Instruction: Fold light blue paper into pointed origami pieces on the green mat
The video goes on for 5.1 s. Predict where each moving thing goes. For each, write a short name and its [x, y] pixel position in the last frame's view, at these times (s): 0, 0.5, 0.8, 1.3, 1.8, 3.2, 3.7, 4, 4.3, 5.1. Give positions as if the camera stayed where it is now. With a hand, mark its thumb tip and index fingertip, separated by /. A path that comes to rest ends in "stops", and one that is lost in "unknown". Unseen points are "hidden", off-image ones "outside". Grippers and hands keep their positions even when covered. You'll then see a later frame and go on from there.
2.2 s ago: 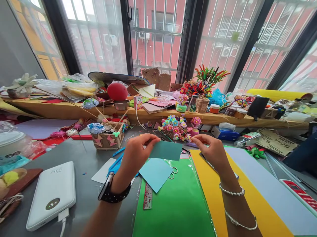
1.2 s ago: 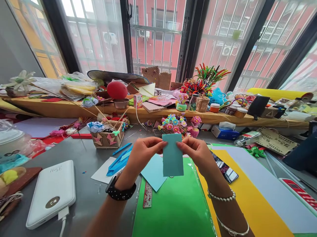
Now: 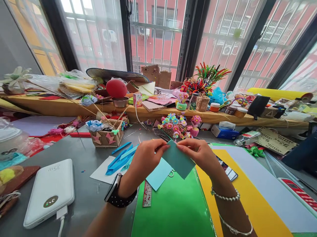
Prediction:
light blue creased paper sheet: [178, 159] [176, 158] [168, 146] [175, 152] [170, 151] [171, 155] [173, 155] [173, 154] [174, 156] [168, 153]
left hand: [168, 147]/[168, 152] [169, 146]/[170, 148] [163, 140]/[163, 143] [166, 143]/[167, 145] [163, 149]/[165, 150] [165, 153]/[169, 155] [162, 150]/[165, 151] [162, 146]/[163, 144] [164, 152]/[167, 155] [158, 149]/[164, 152]
right hand: [178, 147]/[175, 148] [177, 148]/[175, 150] [182, 144]/[180, 145] [177, 145]/[174, 144] [176, 147]/[173, 149] [173, 152]/[172, 151] [179, 150]/[176, 153] [180, 150]/[178, 153] [178, 151]/[174, 153] [171, 151]/[168, 152]

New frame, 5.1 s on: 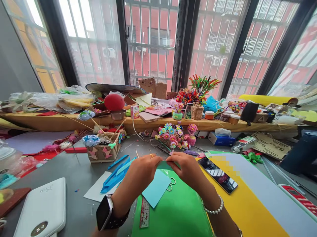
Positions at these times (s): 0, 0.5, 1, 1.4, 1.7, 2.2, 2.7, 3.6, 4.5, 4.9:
light blue creased paper sheet: [165, 165] [167, 166] [163, 161] [166, 169] [168, 165] [164, 165] [166, 163] [167, 158] [174, 163] [168, 167]
left hand: [155, 162]/[162, 164] [160, 166]/[164, 163] [151, 161]/[156, 163] [159, 164]/[164, 166] [155, 162]/[158, 160] [153, 162]/[157, 164] [158, 162]/[162, 155] [171, 166]/[168, 146] [169, 159]/[173, 148] [164, 156]/[165, 146]
right hand: [169, 163]/[166, 164] [169, 164]/[166, 165] [184, 153]/[180, 154] [169, 164]/[168, 166] [172, 162]/[170, 164] [183, 155]/[180, 157] [176, 155]/[176, 159] [176, 154]/[176, 159] [182, 150]/[182, 161] [181, 154]/[177, 159]

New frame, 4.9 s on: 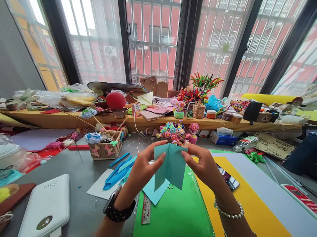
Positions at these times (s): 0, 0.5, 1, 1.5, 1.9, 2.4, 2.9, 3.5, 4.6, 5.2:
light blue creased paper sheet: [170, 165] [170, 158] [173, 159] [173, 163] [172, 163] [173, 164] [172, 174] [173, 192] [172, 187] [172, 178]
left hand: [166, 154]/[167, 144] [163, 153]/[164, 145] [168, 159]/[169, 157] [169, 160]/[170, 160] [170, 161]/[170, 162] [169, 162]/[170, 164] [167, 160]/[169, 161] [168, 162]/[170, 164] [169, 159]/[163, 148] [171, 158]/[158, 137]
right hand: [183, 152]/[179, 157] [181, 153]/[178, 152] [176, 156]/[171, 154] [175, 157]/[170, 155] [175, 157]/[169, 156] [175, 157]/[169, 157] [177, 158]/[172, 159] [176, 159]/[174, 165] [176, 160]/[175, 161] [178, 158]/[178, 161]

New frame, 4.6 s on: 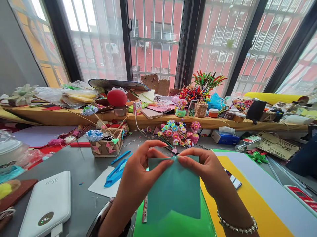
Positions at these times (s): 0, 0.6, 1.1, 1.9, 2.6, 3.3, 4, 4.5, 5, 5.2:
light blue creased paper sheet: [174, 186] [174, 177] [177, 180] [176, 181] [178, 166] [177, 166] [175, 165] [174, 163] stops
left hand: [171, 158]/[165, 146] [174, 157]/[159, 135] [176, 157]/[162, 141] [174, 154]/[159, 144] [176, 155]/[161, 139] [175, 154]/[159, 143] [174, 153]/[158, 143] [173, 152]/[158, 143] [173, 152]/[157, 143] [173, 152]/[159, 141]
right hand: [179, 159]/[177, 159] [180, 157]/[181, 160] [183, 155]/[181, 160] [183, 155]/[181, 160] [183, 154]/[180, 155] [182, 153]/[180, 155] [181, 156]/[177, 157] [182, 154]/[178, 157] [181, 153]/[177, 156] [180, 153]/[176, 154]

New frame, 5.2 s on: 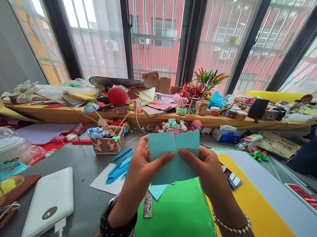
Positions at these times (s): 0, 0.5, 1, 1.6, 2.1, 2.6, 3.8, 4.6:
light blue creased paper sheet: [175, 158] [174, 159] [176, 156] [175, 155] [174, 150] [177, 152] [177, 152] [176, 148]

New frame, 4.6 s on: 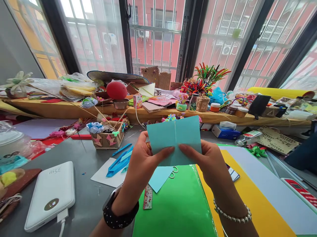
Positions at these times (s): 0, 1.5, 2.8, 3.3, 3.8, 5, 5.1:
light blue creased paper sheet: [176, 142] [176, 140] [174, 135] [175, 136] [175, 135] [172, 132] [171, 132]
left hand: [176, 147]/[162, 133] [176, 146]/[164, 130] [175, 146]/[164, 132] [176, 145]/[164, 130] [177, 148]/[166, 133] [177, 149]/[169, 141] [177, 148]/[170, 142]

